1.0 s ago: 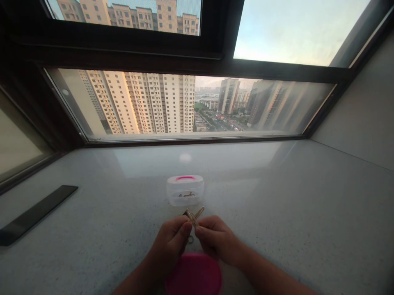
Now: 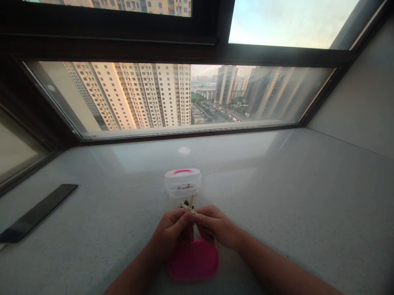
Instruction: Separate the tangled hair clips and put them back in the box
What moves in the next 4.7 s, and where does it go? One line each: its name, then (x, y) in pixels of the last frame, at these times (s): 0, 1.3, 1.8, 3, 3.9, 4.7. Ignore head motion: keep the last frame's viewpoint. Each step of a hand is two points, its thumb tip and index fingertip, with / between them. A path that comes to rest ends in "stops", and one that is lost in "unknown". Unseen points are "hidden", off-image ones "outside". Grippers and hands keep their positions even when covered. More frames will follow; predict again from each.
long beige hair clip: (192, 204) (195, 210) (180, 198) (182, 201) stops
long beige hair clip: (188, 209) hidden (197, 202) stops
left hand: (192, 214)/(193, 228) (195, 218)/(192, 231) (182, 205)/(180, 219) (187, 208)/(190, 213) (188, 209)/(190, 209) (189, 209)/(191, 209)
right hand: (195, 215)/(197, 230) (191, 228)/(198, 240) (194, 210)/(196, 220) (193, 214)/(194, 223) stops

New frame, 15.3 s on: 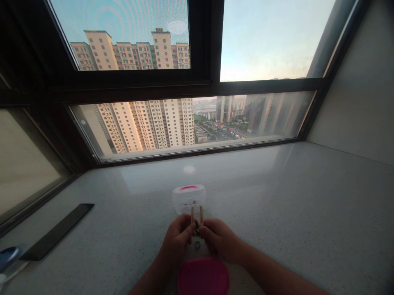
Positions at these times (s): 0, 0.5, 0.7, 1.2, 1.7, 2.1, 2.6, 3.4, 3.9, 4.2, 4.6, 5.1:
left hand: (197, 224)/(198, 224) (197, 225)/(197, 225) (197, 224)/(197, 224) (196, 224)/(197, 222) (196, 223)/(196, 219) (196, 223)/(196, 216) (196, 224)/(196, 215) (195, 223)/(195, 216) (196, 224)/(196, 220) (197, 224)/(196, 221) (197, 227)/(196, 225) (197, 228)/(197, 228)

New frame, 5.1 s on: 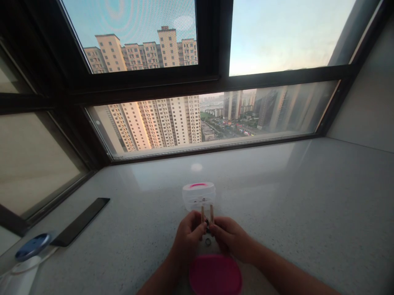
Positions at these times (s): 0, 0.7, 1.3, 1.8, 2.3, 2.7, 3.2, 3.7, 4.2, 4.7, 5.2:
left hand: (208, 225)/(207, 225) (207, 224)/(205, 224) (206, 223)/(206, 223) (206, 224)/(206, 223) (207, 224)/(206, 223) (207, 224)/(206, 224) (208, 223)/(206, 224) (208, 222)/(206, 222) (207, 222)/(206, 218) (207, 220)/(204, 212) (209, 224)/(208, 225)

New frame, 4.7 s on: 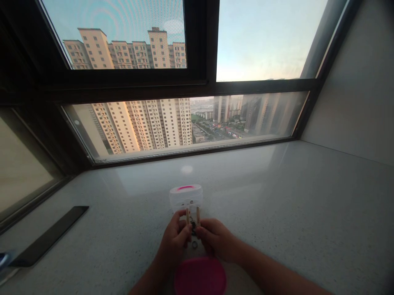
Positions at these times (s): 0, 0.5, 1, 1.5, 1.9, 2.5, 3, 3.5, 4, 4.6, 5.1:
left hand: (193, 223)/(191, 215) (195, 227)/(195, 228) (195, 226)/(197, 227) (195, 224)/(195, 232) (190, 219)/(189, 233) (200, 233)/(199, 244) (194, 223)/(194, 236) (194, 222)/(192, 235) (193, 222)/(191, 234) (192, 222)/(191, 235) (194, 224)/(193, 235)
right hand: (195, 227)/(194, 239) (195, 229)/(197, 241) (195, 230)/(196, 241) (196, 229)/(197, 239) (196, 228)/(195, 240) (197, 227)/(196, 239) (198, 225)/(196, 239) (198, 226)/(193, 239) (198, 226)/(197, 238) (197, 226)/(195, 238) (199, 234)/(200, 245)

